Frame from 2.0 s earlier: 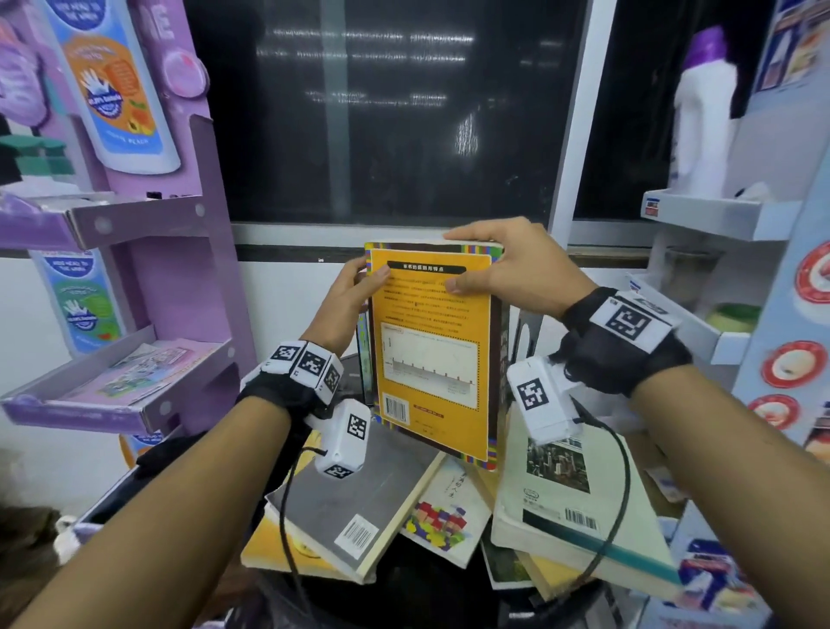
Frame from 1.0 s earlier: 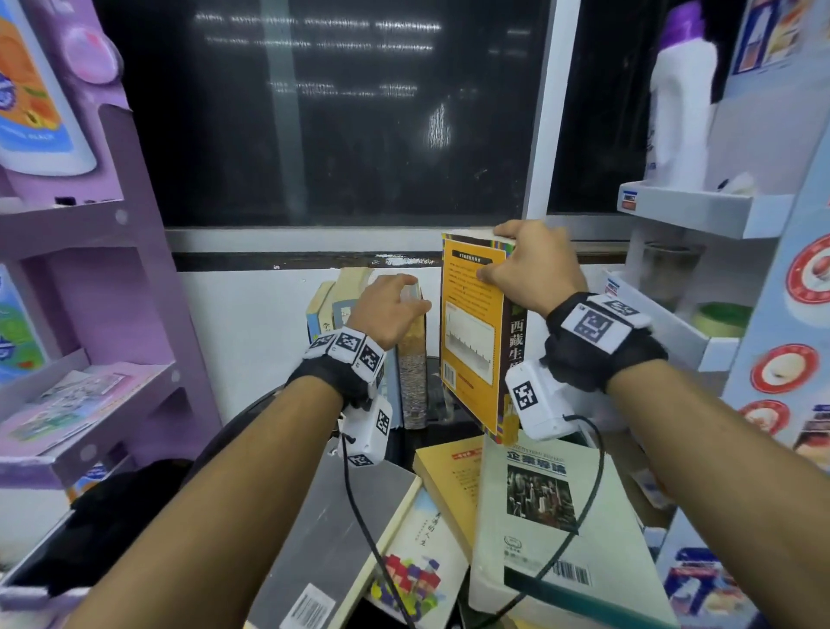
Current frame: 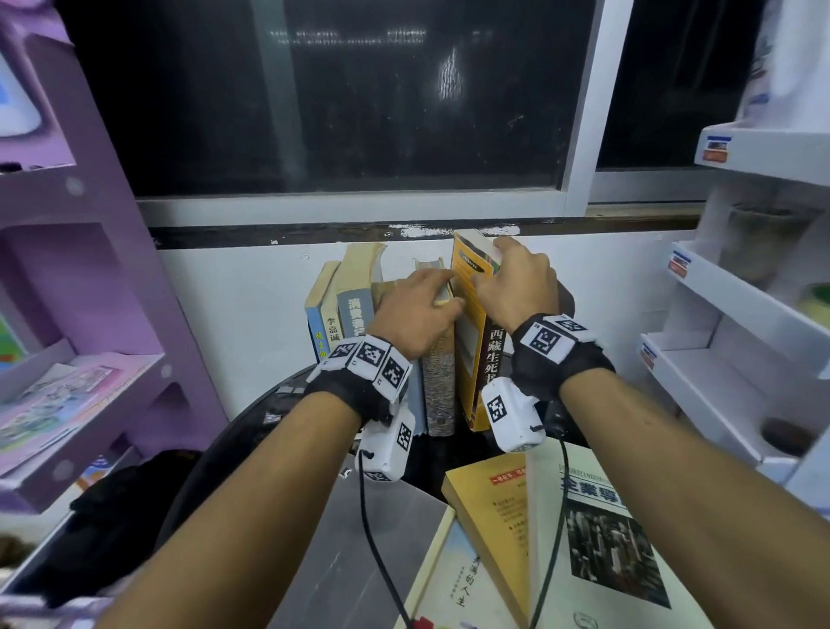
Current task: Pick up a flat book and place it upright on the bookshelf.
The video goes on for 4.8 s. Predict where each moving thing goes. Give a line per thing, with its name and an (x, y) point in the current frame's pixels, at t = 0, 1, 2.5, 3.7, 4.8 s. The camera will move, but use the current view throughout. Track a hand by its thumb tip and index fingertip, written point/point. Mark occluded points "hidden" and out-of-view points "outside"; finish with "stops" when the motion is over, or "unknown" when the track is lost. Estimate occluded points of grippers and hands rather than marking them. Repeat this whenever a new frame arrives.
orange book with dark spine: (479, 335) (465, 347) (454, 361) (566, 503) (566, 503)
pale green book with cover photo: (610, 551) (610, 551) (610, 551) (610, 551) (595, 539)
left hand: (461, 295)/(451, 267) (463, 338)/(446, 270) (457, 335)/(439, 271) (455, 359)/(447, 321) (604, 536)/(559, 489)
right hand: (474, 269)/(488, 256) (442, 258)/(453, 259) (440, 257)/(454, 250) (523, 368)/(529, 341) (652, 540)/(674, 533)

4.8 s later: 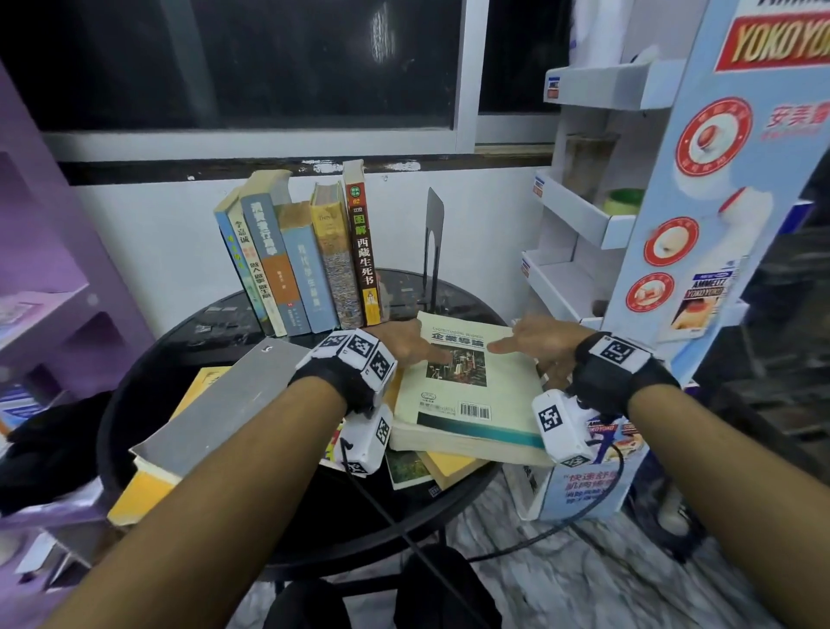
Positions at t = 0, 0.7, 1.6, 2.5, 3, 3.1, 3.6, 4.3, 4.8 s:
pale green book with cover photo: (467, 385) (467, 373) (445, 298) (425, 281) (421, 284) (420, 286) (414, 295) (426, 295) (432, 281)
left hand: (452, 355)/(431, 340) (431, 375)/(431, 332) (401, 305)/(386, 202) (411, 251)/(368, 205) (389, 228)/(366, 202) (387, 220)/(366, 202) (380, 221)/(374, 204) (381, 205)/(366, 176) (357, 181)/(343, 157)
right hand: (480, 351)/(502, 353) (501, 365)/(512, 325) (478, 295)/(507, 212) (459, 274)/(514, 192) (454, 241)/(485, 196) (445, 242)/(474, 198) (396, 243)/(411, 189) (426, 234)/(415, 186) (434, 212)/(433, 171)

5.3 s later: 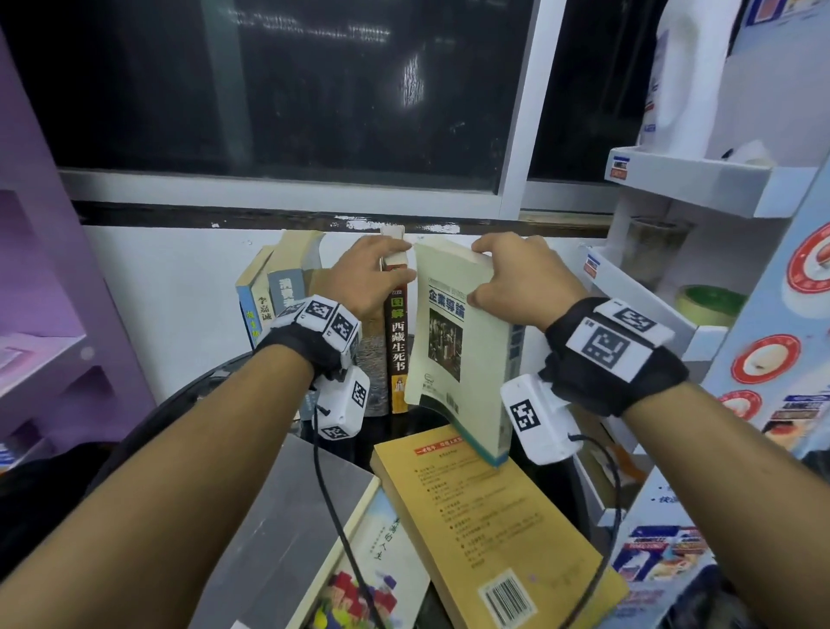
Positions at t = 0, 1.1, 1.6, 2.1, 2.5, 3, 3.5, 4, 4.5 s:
pale green book with cover photo: (462, 348) (415, 326) (411, 327) (411, 332) (408, 332) (407, 331) (408, 333) (410, 335) (414, 338)
left hand: (414, 266)/(407, 242) (410, 271)/(408, 240) (407, 271)/(408, 242) (408, 268)/(409, 242) (406, 268)/(406, 243) (404, 269)/(406, 244) (407, 272)/(407, 245) (411, 275)/(410, 244) (393, 277)/(393, 248)
right hand: (473, 287)/(473, 254) (409, 285)/(420, 246) (408, 304)/(417, 252) (405, 326)/(411, 251) (402, 319)/(404, 252) (403, 318)/(414, 247) (404, 319)/(411, 252) (406, 321)/(417, 251) (412, 334)/(428, 255)

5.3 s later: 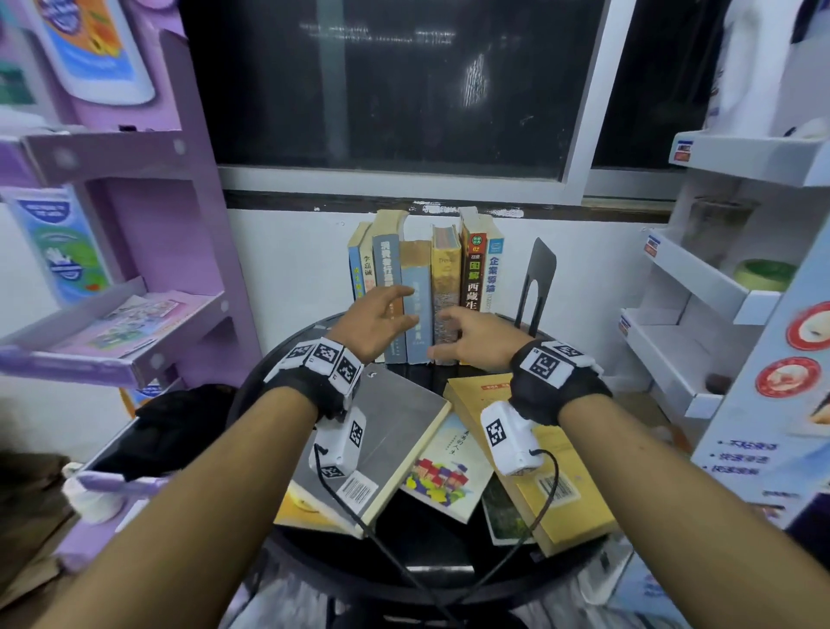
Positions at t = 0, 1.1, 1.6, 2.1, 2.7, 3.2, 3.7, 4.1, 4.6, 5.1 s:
gray book: (376, 444) (366, 443) (362, 439) (352, 428) (373, 376) (388, 351) (386, 366) (389, 365) (446, 335) (541, 316)
left hand: (415, 315)/(411, 290) (368, 419)/(358, 378) (363, 417)/(351, 370) (345, 408)/(357, 379) (364, 364)/(361, 298) (380, 349)/(365, 283) (381, 309)/(359, 278) (388, 309)/(364, 277) (433, 260)/(425, 229) (490, 237)/(487, 217)
right hand: (425, 351)/(437, 313) (380, 429)/(400, 381) (382, 428)/(392, 363) (377, 409)/(380, 337) (392, 331)/(382, 271) (415, 310)/(403, 260) (396, 320)/(390, 274) (398, 328)/(392, 270) (463, 281)/(456, 231) (556, 264)/(555, 217)

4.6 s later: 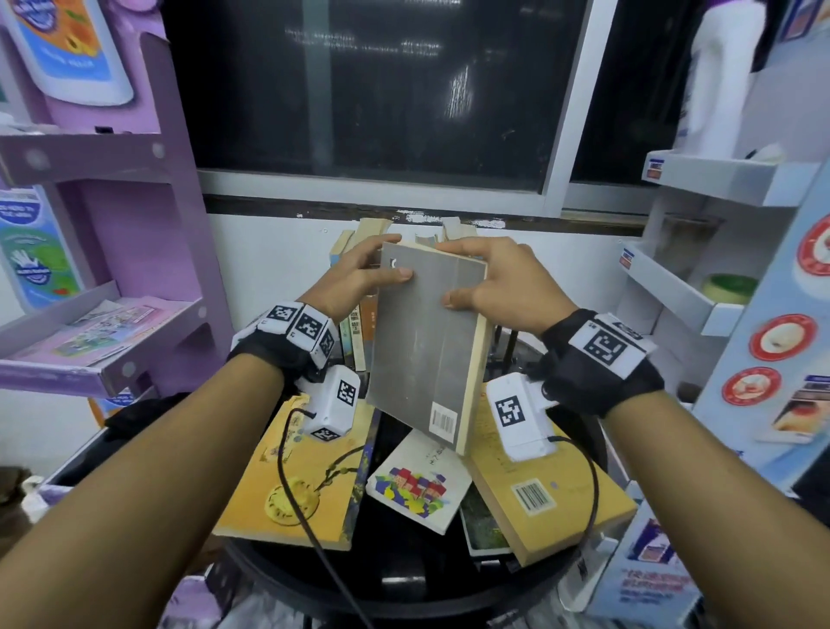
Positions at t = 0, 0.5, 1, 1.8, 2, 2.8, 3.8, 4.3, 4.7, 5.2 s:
gray book: (427, 344) (522, 325) (524, 322) (496, 312) (490, 312) (487, 312) (480, 310) stops
left hand: (414, 270)/(406, 239) (471, 248)/(468, 228) (491, 252)/(486, 235) (482, 263)/(483, 237) (479, 262)/(481, 237) stops
right hand: (443, 291)/(437, 242) (534, 276)/(532, 230) (539, 277)/(541, 238) (493, 272)/(498, 242) (489, 272)/(492, 245) (485, 318)/(478, 252) (472, 305)/(472, 256) (472, 305)/(471, 256) (474, 306)/(478, 250) (478, 306)/(485, 248)

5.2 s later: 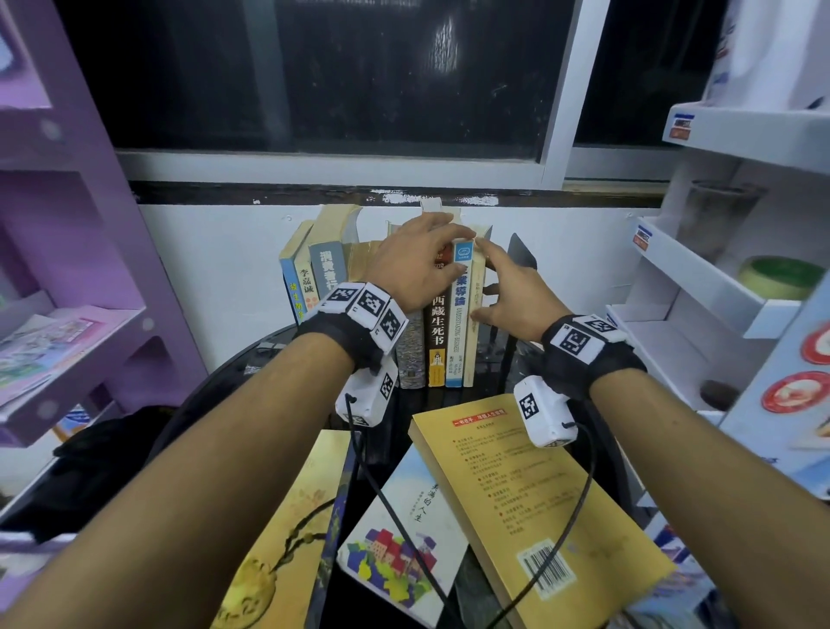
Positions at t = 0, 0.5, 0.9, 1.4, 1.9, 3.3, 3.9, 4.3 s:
thick yellow book with red banner: (529, 508) (529, 508) (529, 508) (515, 496) (509, 493) (476, 368) (468, 375) (474, 384)
left hand: (462, 260)/(469, 227) (453, 288)/(455, 247) (458, 378)/(442, 340) (470, 447)/(433, 409) (463, 446)/(445, 392) (440, 283)/(426, 266) (421, 279)/(412, 272) (430, 272)/(431, 265)
right hand: (469, 312)/(476, 239) (491, 334)/(507, 260) (501, 410)/(517, 369) (525, 467)/(526, 450) (527, 486)/(536, 451) (508, 343)/(548, 307) (509, 306)/(531, 276) (498, 322)/(485, 256)

